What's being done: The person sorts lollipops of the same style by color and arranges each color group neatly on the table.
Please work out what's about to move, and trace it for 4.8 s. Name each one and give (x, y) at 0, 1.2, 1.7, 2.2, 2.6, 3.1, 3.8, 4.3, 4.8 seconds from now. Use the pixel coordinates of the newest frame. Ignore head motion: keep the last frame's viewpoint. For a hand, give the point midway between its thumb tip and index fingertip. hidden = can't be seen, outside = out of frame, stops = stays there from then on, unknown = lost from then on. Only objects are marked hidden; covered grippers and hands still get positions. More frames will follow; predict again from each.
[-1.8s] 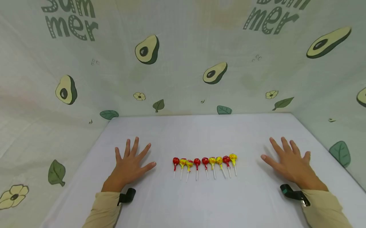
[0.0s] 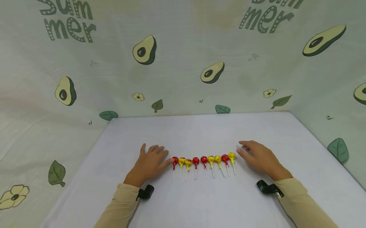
yellow lollipop: (232, 159) (232, 159) (232, 159) (231, 158) (230, 158) (232, 157) (235, 151) (234, 147) (227, 141)
right hand: (242, 149) (234, 153) (234, 155) (233, 156) (233, 157) (235, 156) (239, 149) (237, 144) (229, 138)

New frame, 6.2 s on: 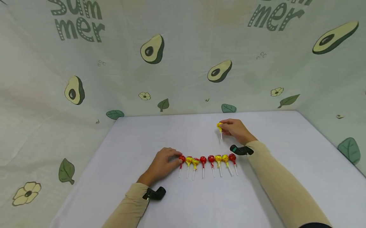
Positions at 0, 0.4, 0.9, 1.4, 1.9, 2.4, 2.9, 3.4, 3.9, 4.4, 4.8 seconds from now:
yellow lollipop: (220, 128) (216, 127) (213, 126) stops
right hand: (222, 125) (218, 124) (215, 124) (213, 123) (212, 123) (212, 123) (215, 123) (220, 124) (226, 130) (229, 138) (233, 144)

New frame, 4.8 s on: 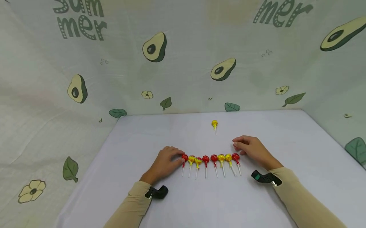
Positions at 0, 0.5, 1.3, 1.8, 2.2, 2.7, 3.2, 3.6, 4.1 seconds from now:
red lollipop: (184, 160) (184, 160) (184, 160) (183, 160) (183, 159) (182, 157) (181, 150) (188, 142) (195, 140)
left hand: (185, 159) (185, 159) (185, 159) (185, 159) (184, 159) (183, 155) (183, 146) (189, 138) (197, 137)
right hand: (237, 144) (237, 148) (239, 154) stops

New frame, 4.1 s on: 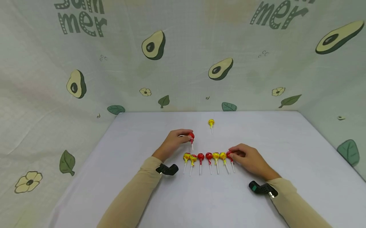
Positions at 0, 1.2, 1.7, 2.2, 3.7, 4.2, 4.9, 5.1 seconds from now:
red lollipop: (192, 138) (204, 135) (206, 136) (210, 138) stops
left hand: (193, 135) (206, 133) (209, 134) (213, 136) (214, 134) (215, 134) (207, 132) (202, 135)

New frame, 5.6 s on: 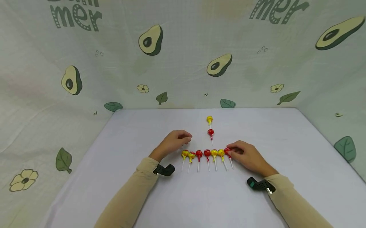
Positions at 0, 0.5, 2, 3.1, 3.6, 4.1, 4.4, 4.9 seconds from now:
red lollipop: (228, 153) (228, 153) (228, 153) (229, 152) (230, 149) (231, 144) (229, 141) (227, 138)
left hand: (192, 139) (187, 145) (185, 156) stops
right hand: (231, 152) (230, 152) (229, 153) (231, 152) (233, 146) (232, 141) (231, 138) (228, 135)

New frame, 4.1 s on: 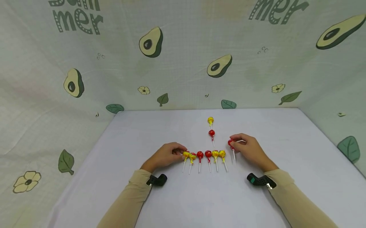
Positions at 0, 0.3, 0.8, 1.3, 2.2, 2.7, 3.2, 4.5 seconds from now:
red lollipop: (232, 144) (230, 142) (227, 139) (225, 136) (223, 134) (220, 133) stops
right hand: (233, 142) (231, 138) (229, 135) (227, 132) (224, 130) (222, 129) stops

